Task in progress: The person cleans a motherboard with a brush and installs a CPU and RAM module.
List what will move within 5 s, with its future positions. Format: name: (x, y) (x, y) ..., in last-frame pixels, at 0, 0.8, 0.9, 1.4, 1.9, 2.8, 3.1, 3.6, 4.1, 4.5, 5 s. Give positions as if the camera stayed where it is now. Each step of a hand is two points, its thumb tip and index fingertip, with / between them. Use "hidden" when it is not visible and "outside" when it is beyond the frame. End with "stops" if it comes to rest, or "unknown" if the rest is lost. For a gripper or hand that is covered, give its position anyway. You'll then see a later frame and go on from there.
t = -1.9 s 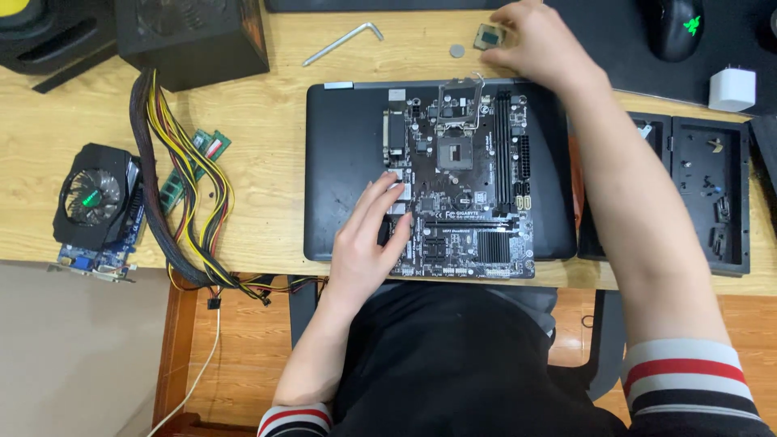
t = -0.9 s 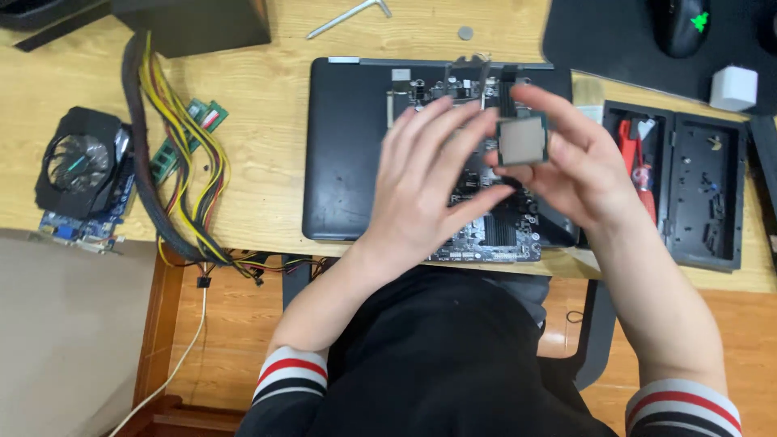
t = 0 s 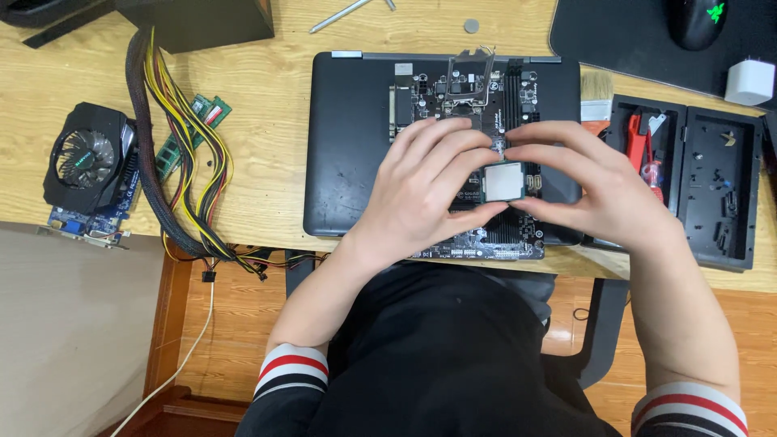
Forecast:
square silver-topped CPU: (503, 182) (477, 133) (473, 126) (465, 128) (465, 129) (467, 126) (468, 128) (468, 129) (468, 130) (466, 130) (466, 123)
left hand: (501, 205)/(491, 154) (436, 165)/(401, 90) (428, 164)/(390, 88) (432, 166)/(395, 91) (433, 169)/(398, 93) (429, 163)/(401, 95) (431, 165)/(401, 96) (430, 165)/(400, 97) (430, 163)/(402, 96) stops
right hand: (515, 207)/(509, 153) (489, 155)/(491, 114) (485, 150)/(485, 111) (478, 153)/(476, 114) (478, 155)/(473, 114) (477, 147)/(471, 118) (479, 147)/(472, 119) (479, 148)/(474, 120) (481, 148)/(474, 120) (474, 148)/(470, 122) (479, 184)/(475, 126)

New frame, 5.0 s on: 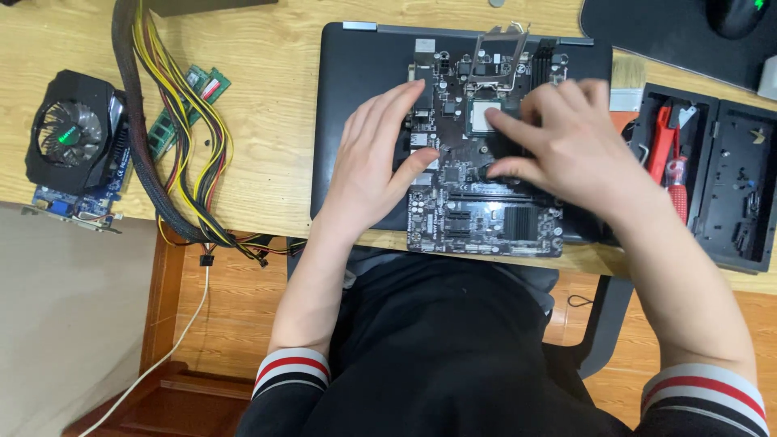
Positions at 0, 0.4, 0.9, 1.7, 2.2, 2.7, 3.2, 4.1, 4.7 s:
square silver-topped CPU: (486, 117) (500, 105) stops
left hand: (439, 154)/(417, 87) (430, 140)/(417, 79) (421, 130)/(412, 77) stops
right hand: (493, 180)/(492, 119) (483, 168)/(491, 109) (472, 166)/(482, 112) (471, 163)/(486, 111) (472, 153)/(495, 101) (468, 160)/(485, 107) (459, 159)/(478, 106) (503, 81)/(530, 4) (509, 69)/(514, 20)

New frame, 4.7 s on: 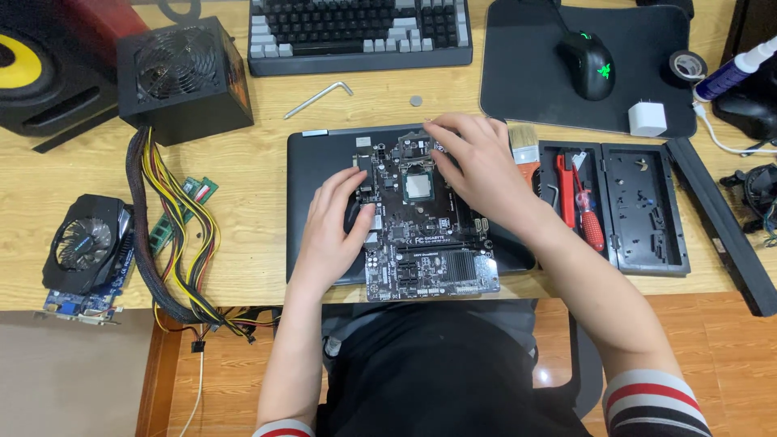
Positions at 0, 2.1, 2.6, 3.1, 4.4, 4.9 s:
left hand: (372, 209)/(362, 174) (378, 199)/(370, 168) (371, 198)/(361, 165) (377, 204)/(368, 171) (410, 219)/(418, 208) (409, 213)/(417, 204)

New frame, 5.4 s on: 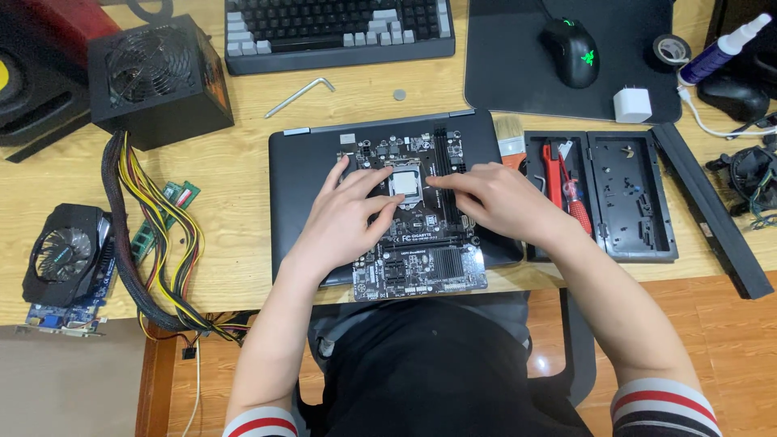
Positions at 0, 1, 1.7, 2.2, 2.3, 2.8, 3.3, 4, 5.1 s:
black Gigabyte motherboard: (414, 212) (414, 212) (414, 212) (414, 212) (414, 212) (414, 212) (399, 223) (409, 206) (406, 199)
left hand: (391, 208)/(400, 202) (393, 209)/(397, 210) (393, 210)/(394, 213) (392, 215)/(398, 210) (393, 216)/(399, 209) (346, 213)/(334, 190) (344, 218)/(334, 190) (340, 240)/(325, 206) (349, 251)/(347, 236)
right hand: (458, 198)/(433, 179) (471, 217)/(437, 200) (471, 224)/(433, 202) (474, 219)/(431, 200) (475, 218)/(430, 197) (483, 229)/(477, 204) (453, 279)/(468, 226) (495, 254)/(503, 209) (401, 108)/(402, 98)

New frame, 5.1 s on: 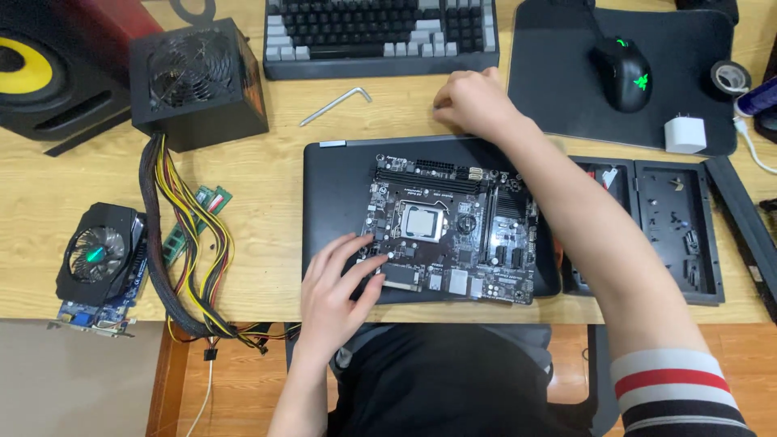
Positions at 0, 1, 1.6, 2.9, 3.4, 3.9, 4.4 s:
black Gigabyte motherboard: (449, 229) (452, 234) (452, 234) (451, 237) (447, 244) (445, 251) (451, 244)
silver coin cell battery: hidden (500, 214) (473, 240) (464, 239) (437, 266) stops
green RAM stick: (185, 222) (185, 222) (185, 222) (185, 222) (185, 222) (185, 222) (174, 235)
left hand: (381, 274)/(380, 258) (377, 275)/(378, 258) (384, 288)/(381, 272) (396, 298)/(386, 271) (357, 276)/(350, 251) (400, 291)/(386, 242) (395, 292)/(384, 260)
right hand: (438, 117)/(439, 107) (500, 220)/(497, 201) (475, 241)/(471, 227) (480, 249)/(465, 228) (489, 285)/(482, 264) (499, 281)/(498, 265) (510, 265)/(511, 241)

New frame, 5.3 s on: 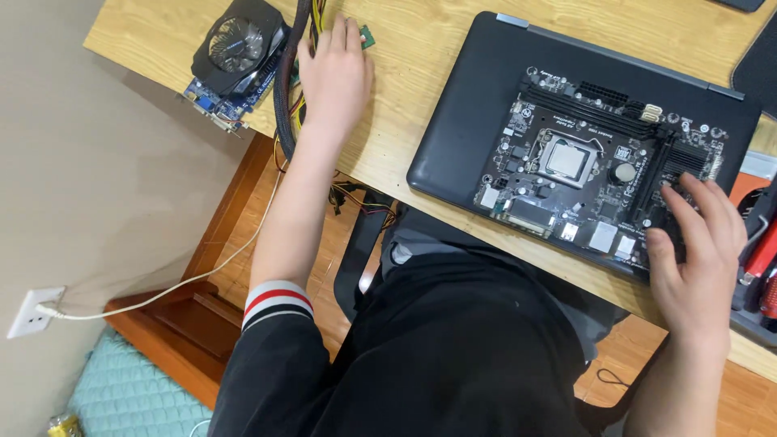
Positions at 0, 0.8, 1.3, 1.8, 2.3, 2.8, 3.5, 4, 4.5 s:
black Gigabyte motherboard: (601, 170) (601, 170) (601, 170) (601, 170) (601, 170) (601, 170) (601, 170) (590, 176) (562, 126)
green RAM stick: (300, 70) (389, 6) (498, 83) (664, 200) (688, 197) (682, 205) (706, 203) (760, 240) (760, 258)
left hand: (368, 56)/(352, 20) (399, 11)/outside unknown
right hand: (650, 231)/(670, 192) (637, 232)/(654, 202) (649, 236)/(666, 206) (659, 230)/(667, 226) (683, 225)/(677, 222) (664, 226)/(671, 212) (688, 216)/(673, 207) outside/(767, 247) outside/(772, 264)

